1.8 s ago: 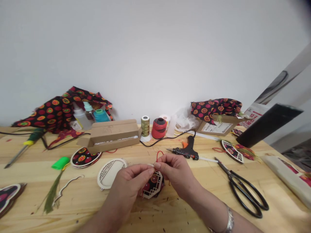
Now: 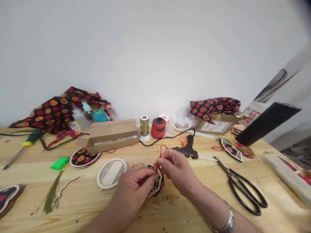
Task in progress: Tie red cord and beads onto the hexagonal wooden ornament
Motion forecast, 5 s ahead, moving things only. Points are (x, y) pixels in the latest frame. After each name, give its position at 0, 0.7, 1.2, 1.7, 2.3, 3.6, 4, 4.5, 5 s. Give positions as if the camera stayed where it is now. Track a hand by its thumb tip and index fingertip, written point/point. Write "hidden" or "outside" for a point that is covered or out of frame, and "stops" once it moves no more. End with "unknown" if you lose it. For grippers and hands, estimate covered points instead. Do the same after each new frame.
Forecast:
red cord: (160, 155) (158, 155) (158, 154) (157, 156) (155, 158) (150, 159) (152, 164) (159, 165) (164, 164)
left hand: (158, 176)/(164, 178) (158, 175)/(158, 157) (154, 168)/(158, 163) (156, 170)/(159, 170) (156, 170)/(158, 176) (148, 162)/(147, 165) (152, 164)/(155, 164) (158, 172)/(161, 178) (160, 176)/(162, 183)
right hand: (157, 159)/(161, 163) (155, 163)/(160, 168) (155, 163)/(159, 167) (154, 166)/(159, 168) (151, 168)/(157, 170) (149, 190)/(148, 191) (153, 161)/(151, 175) (161, 154)/(162, 160) (168, 148)/(173, 159)

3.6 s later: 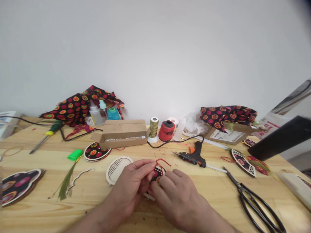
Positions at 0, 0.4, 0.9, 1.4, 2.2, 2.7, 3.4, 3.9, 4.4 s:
red cord: (159, 161) (161, 166) (168, 168) (173, 168) (159, 164) (167, 160) (169, 156) stops
left hand: (157, 163)/(156, 166) (161, 166)/(164, 166) (167, 175)/(170, 181) (169, 179)/(170, 186) (158, 163)/(159, 165) (163, 167)/(164, 169) (161, 166)/(163, 172) (168, 178)/(170, 188) (165, 179)/(169, 189)
right hand: (157, 192)/(155, 192) (163, 163)/(159, 177) (170, 157)/(171, 163) (178, 152)/(182, 163) (165, 162)/(162, 174) (160, 168)/(163, 171) (168, 162)/(169, 170) (170, 162)/(170, 168) (167, 160)/(171, 169)

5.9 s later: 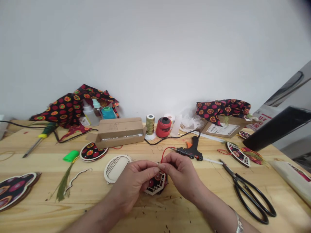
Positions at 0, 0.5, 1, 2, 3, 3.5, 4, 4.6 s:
red cord: (163, 154) (157, 158) (155, 155) (160, 155) (163, 155) (164, 155) (164, 153) (166, 152)
left hand: (160, 169)/(162, 170) (157, 163)/(159, 165) (156, 161)/(157, 162) (159, 165)/(162, 169) (159, 166)/(162, 169) (159, 165)/(161, 171) (159, 164)/(163, 168) (161, 165)/(162, 171)
right hand: (160, 165)/(162, 168) (162, 162)/(158, 169) (158, 172)/(155, 174) (157, 164)/(158, 165) (159, 162)/(161, 168) (159, 164)/(163, 168) (163, 160)/(167, 168) (165, 157)/(168, 164)

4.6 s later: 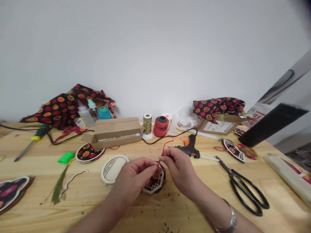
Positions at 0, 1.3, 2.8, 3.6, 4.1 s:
red cord: (163, 151) (163, 152) (160, 152) (159, 154) (156, 158)
left hand: (158, 164)/(160, 169) (158, 172)/(164, 175) (161, 172)/(161, 156) (159, 167)/(161, 174) (156, 163)/(158, 169)
right hand: (162, 156)/(165, 163) (160, 157)/(163, 163) (157, 163)/(160, 167) (156, 165)/(161, 167) (159, 158)/(158, 169)

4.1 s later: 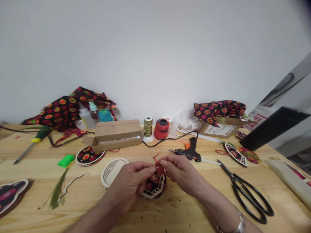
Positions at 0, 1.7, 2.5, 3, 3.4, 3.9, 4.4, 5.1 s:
red cord: (156, 162) (157, 162) (165, 158) stops
left hand: (157, 167)/(159, 173) (156, 165)/(157, 167) (159, 169)/(162, 174) (159, 168)/(160, 176) (158, 168)/(159, 177) (159, 168)/(160, 173) (161, 173)/(162, 180) (161, 177)/(168, 183)

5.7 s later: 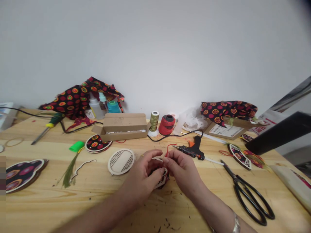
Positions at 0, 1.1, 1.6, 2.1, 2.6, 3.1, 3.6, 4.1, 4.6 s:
red cord: (168, 150) (167, 151) (166, 151) (159, 155) (160, 155) (161, 155) (165, 153) (168, 150) (168, 150)
left hand: (164, 167)/(164, 154) (165, 163)/(167, 163) (164, 162)/(167, 163) (160, 158)/(161, 159) (161, 156)/(162, 158) (160, 156)/(161, 158) (162, 159)/(164, 164) (166, 162)/(167, 169) (167, 164)/(168, 170)
right hand: (163, 158)/(166, 164) (162, 158)/(166, 163) (162, 158)/(164, 163) (165, 158)/(164, 163) (160, 174)/(157, 174) (165, 168)/(160, 169) (163, 156)/(161, 160) (166, 154)/(168, 164) (166, 155)/(169, 164)

